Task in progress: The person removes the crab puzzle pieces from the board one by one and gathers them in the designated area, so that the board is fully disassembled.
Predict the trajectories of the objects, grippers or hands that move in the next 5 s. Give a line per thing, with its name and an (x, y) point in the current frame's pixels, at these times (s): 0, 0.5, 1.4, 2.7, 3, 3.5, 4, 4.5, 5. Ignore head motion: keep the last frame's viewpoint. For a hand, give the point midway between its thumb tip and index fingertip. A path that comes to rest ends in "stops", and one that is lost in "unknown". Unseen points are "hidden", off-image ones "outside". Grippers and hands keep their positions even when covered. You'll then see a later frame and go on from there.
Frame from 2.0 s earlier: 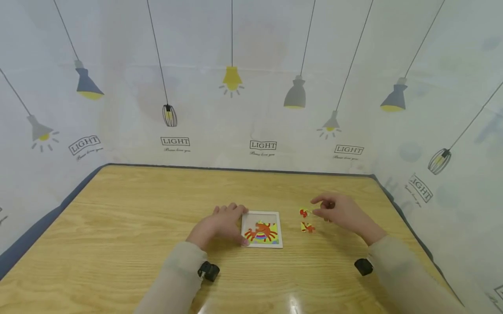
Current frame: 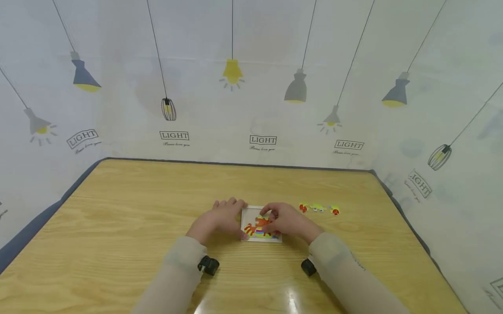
right hand: (261, 220) (262, 220) (262, 220) (262, 218) (263, 217) (260, 218) (260, 222) (260, 227) (272, 218)

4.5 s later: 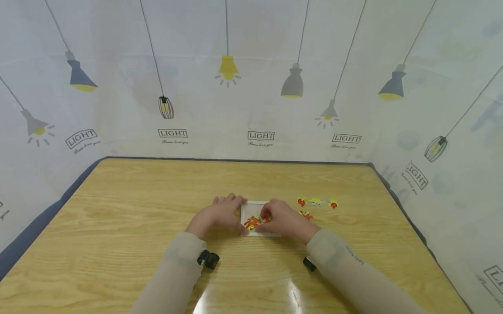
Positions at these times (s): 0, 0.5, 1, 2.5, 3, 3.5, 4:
orange crab body puzzle piece: (260, 221) (267, 213) (320, 205) hidden (319, 216) stops
right hand: (259, 222) (271, 213) (318, 205) (278, 203) (271, 218) stops

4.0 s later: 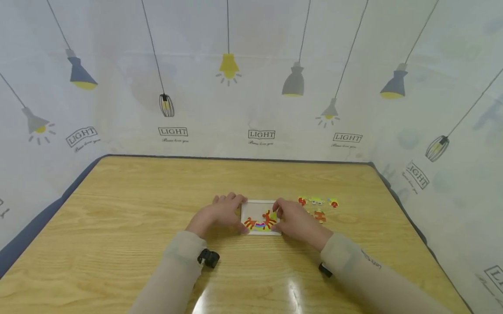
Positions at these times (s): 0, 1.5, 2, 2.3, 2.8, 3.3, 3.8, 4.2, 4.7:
yellow and orange edge puzzle piece: (270, 215) (293, 193) (337, 206) (336, 215) stops
right hand: (271, 217) (294, 193) (335, 204) (333, 212) (333, 213) (333, 213) (334, 214) (309, 198) (257, 218)

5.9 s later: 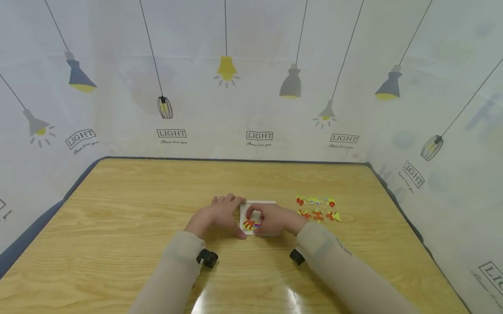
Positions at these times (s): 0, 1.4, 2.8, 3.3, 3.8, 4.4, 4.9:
corner puzzle piece with red crab legs: (249, 225) (248, 225) (313, 210) (306, 228) stops
right hand: (252, 222) (251, 223) (312, 212) (306, 229) (306, 230) (303, 223) (265, 213)

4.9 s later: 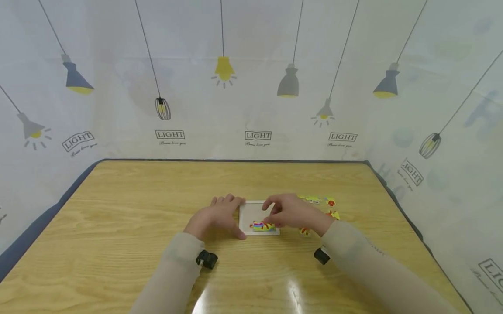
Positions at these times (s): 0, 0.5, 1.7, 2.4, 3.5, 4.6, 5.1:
rainbow-striped puzzle piece: (258, 227) (257, 226) (258, 228) (262, 228) (320, 225) (321, 233) (321, 233)
right hand: (264, 213) (262, 221) (262, 225) (266, 225) (319, 223) (321, 232) (320, 231)

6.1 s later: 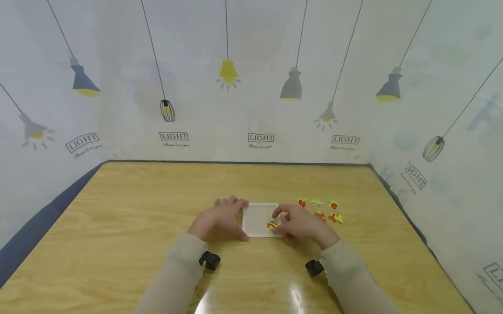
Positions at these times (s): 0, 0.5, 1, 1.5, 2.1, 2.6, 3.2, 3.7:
corner puzzle piece with crab legs and blue patch: (272, 226) (273, 227) (271, 226) (275, 222) (337, 217) (341, 233) stops
right hand: (271, 222) (272, 225) (269, 224) (274, 220) (330, 214) (336, 230) stops

